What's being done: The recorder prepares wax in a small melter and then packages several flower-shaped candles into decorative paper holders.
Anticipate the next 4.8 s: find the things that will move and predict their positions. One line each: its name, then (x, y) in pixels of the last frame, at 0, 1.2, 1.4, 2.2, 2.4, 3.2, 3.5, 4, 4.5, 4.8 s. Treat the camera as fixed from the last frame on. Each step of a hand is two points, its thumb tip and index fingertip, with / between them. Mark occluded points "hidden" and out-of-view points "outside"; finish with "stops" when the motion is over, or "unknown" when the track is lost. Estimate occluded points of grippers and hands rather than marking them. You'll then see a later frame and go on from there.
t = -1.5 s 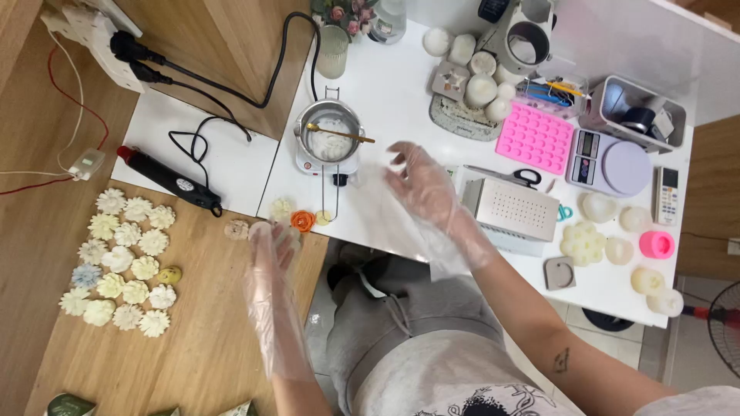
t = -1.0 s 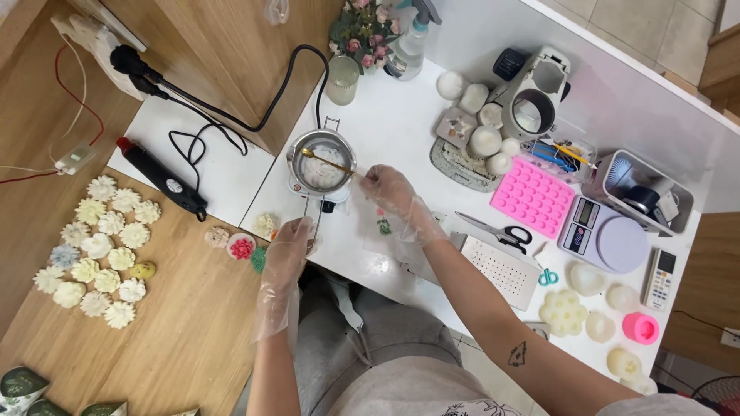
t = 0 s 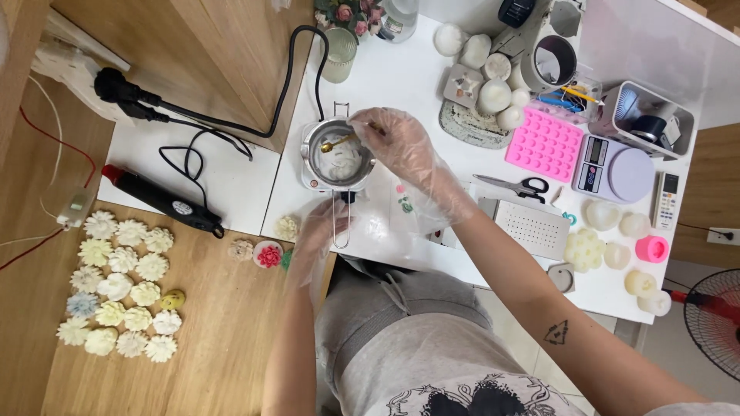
small gold spoon: (343, 139) (345, 138) (343, 140) (351, 135) (349, 132) (347, 134) (351, 131) stops
left hand: (341, 204)/(343, 199) (338, 206)/(348, 208) (339, 203)/(346, 206) (330, 195)/(348, 216) (331, 195)/(348, 215) (331, 196)/(350, 218) (330, 195)/(349, 214) (342, 198)/(348, 210) (334, 194)/(347, 222) (333, 193)/(345, 227)
right hand: (362, 131)/(355, 122) (349, 145)/(345, 128) (352, 137)/(351, 136) (361, 123)/(363, 136) (351, 112)/(359, 132) (357, 133)/(359, 128) (375, 124)/(372, 118) (364, 120)/(374, 115) (360, 121)/(371, 117) (359, 127)/(370, 126)

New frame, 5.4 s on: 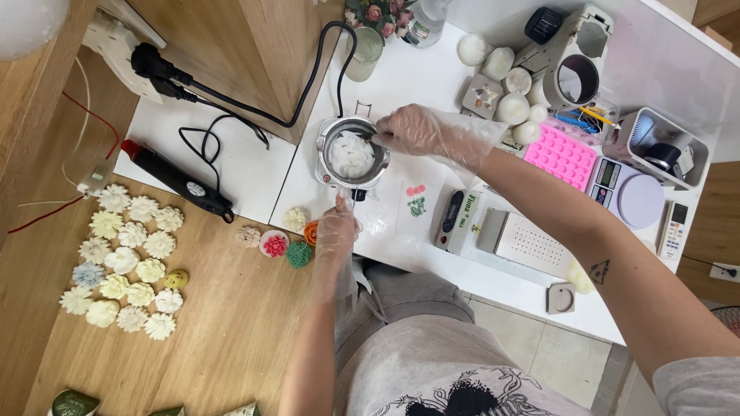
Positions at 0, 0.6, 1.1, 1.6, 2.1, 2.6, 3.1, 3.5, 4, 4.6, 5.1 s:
small gold spoon: (370, 136) (371, 141) (379, 153) (379, 161) (377, 157) (371, 149) (368, 133) (362, 131) (363, 157) (377, 171) (375, 167)
left hand: (345, 199)/(352, 222) (347, 197)/(355, 224) (346, 195)/(355, 221) (346, 194)/(354, 220) (342, 193)/(355, 222) (343, 194)/(353, 220) (356, 208)/(339, 193) (357, 214)/(338, 191) (354, 206)/(340, 199) (355, 214)/(338, 193) (354, 220)/(338, 192)
right hand: (378, 141)/(389, 137) (379, 139)/(393, 135) (397, 156)/(398, 154) (383, 158)/(389, 164) (381, 154)/(388, 159) (375, 150)/(382, 154) (370, 124)/(382, 128) (367, 134)/(369, 130) (378, 144)/(377, 141) (382, 164)/(392, 163) (397, 173)/(389, 165)

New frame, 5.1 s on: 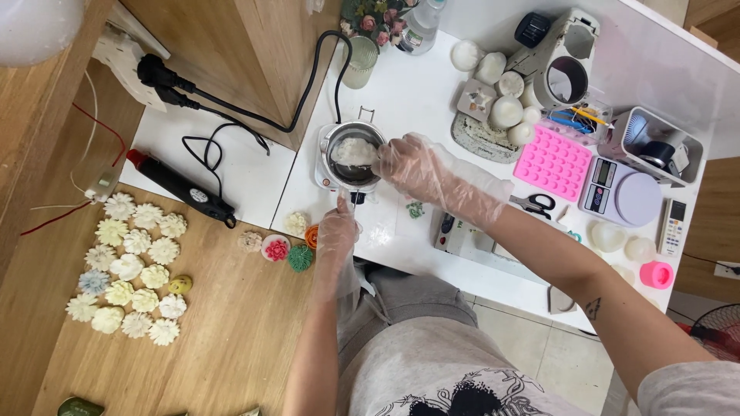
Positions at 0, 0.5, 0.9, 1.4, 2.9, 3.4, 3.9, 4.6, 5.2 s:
small gold spoon: (370, 168) (381, 131) (364, 160) (361, 172) (371, 160) (352, 140) (342, 148) (382, 144) (375, 140)
left hand: (351, 220)/(334, 193) (350, 217)/(335, 193) (345, 201)/(346, 222) (344, 204)/(339, 218) (336, 196)/(349, 225) (330, 196)/(340, 213) (330, 196)/(340, 215) stops
right hand: (392, 173)/(384, 165) (385, 137)/(387, 131) (369, 164)/(371, 159) (361, 171)/(366, 171) (389, 159)/(390, 159) (365, 142)/(370, 147) (354, 146)/(363, 153) (391, 138)/(402, 143) (388, 137)/(397, 141)

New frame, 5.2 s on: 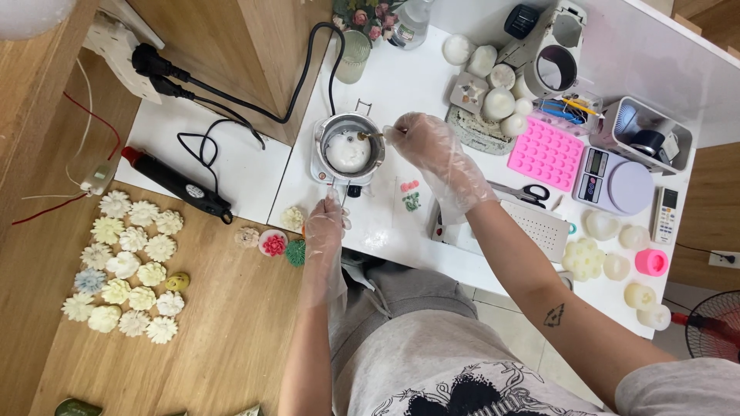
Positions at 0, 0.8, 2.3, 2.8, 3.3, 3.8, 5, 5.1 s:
small gold spoon: (376, 134) (352, 133) stops
green and white leaf-print paper holder: hidden hidden hidden outside outside outside (252, 383) (249, 382)
left hand: (332, 192)/(345, 214) (332, 198)/(341, 208) (296, 244)/(298, 261) (310, 253)/(318, 268) (244, 395)/(252, 393) outside (275, 403)/(279, 398) (265, 394)/(267, 388)
right hand: (389, 132)/(397, 135) (395, 117)/(403, 111) (506, 160)/(495, 155) (475, 163)/(468, 158) (349, 225)/(342, 219) (256, 407)/(259, 388) (263, 364)/(245, 360) (265, 360)/(248, 360)

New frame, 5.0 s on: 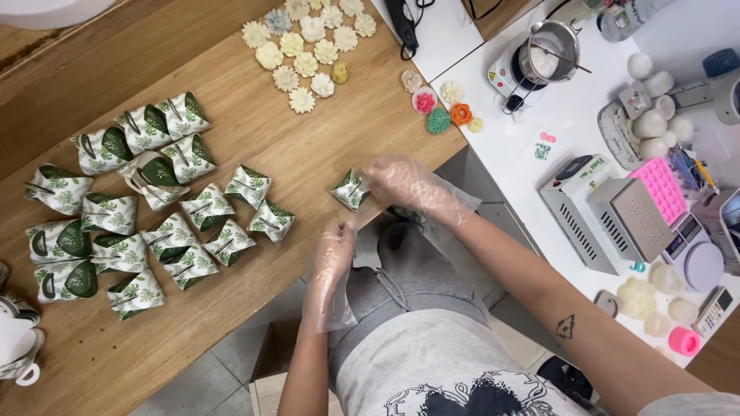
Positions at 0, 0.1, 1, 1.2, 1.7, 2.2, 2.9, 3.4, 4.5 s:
green and white leaf-print paper holder: (351, 190) (347, 188) (350, 185) (354, 187) (351, 178) (341, 178) (345, 179) (350, 182) (357, 180)
left hand: (352, 222)/(346, 227) (349, 209)/(342, 213) (345, 183)/(346, 191) (348, 190)/(343, 193) (354, 181)/(351, 184) (327, 182)/(321, 192) (354, 213)/(349, 204) (344, 187)/(341, 191) (353, 172)/(351, 178)
right hand: (370, 182)/(360, 168) (371, 182)/(359, 172) (368, 192)/(357, 185) (369, 191)/(350, 186) (362, 193)/(357, 170) (371, 208)/(374, 201) (361, 170)/(357, 166) (370, 186)/(370, 179) (373, 192)/(359, 159)

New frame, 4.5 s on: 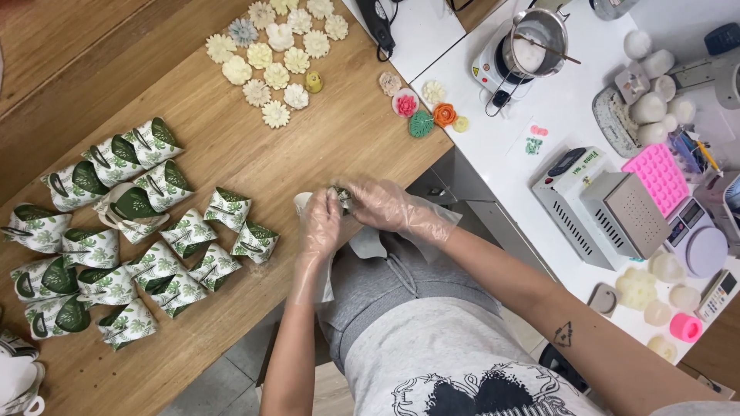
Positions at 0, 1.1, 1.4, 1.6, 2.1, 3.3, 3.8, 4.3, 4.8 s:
green and white leaf-print paper holder: (336, 200) (328, 205) (326, 208) (327, 207) (327, 199) (324, 257) (270, 323) (206, 327) (147, 362)
white flower candle in clear wrap: hidden (331, 200) (330, 206) (332, 206) (368, 184) (182, 133) (174, 155) stops
left hand: (333, 191)/(332, 196) (346, 231)/(307, 179) (347, 233)/(302, 176) (350, 231)/(303, 174) (342, 207)/(296, 176) (310, 256)/(290, 247) (255, 362)/(244, 366) (189, 363)/(171, 368) (116, 393)/(114, 385)
right hand: (354, 211)/(337, 180) (366, 198)/(357, 183) (342, 229)/(326, 187) (338, 221)/(335, 192) (366, 206)/(374, 168) (199, 144)/(196, 118) (206, 132)/(203, 95) (222, 311)/(178, 286) (171, 339)/(171, 321)

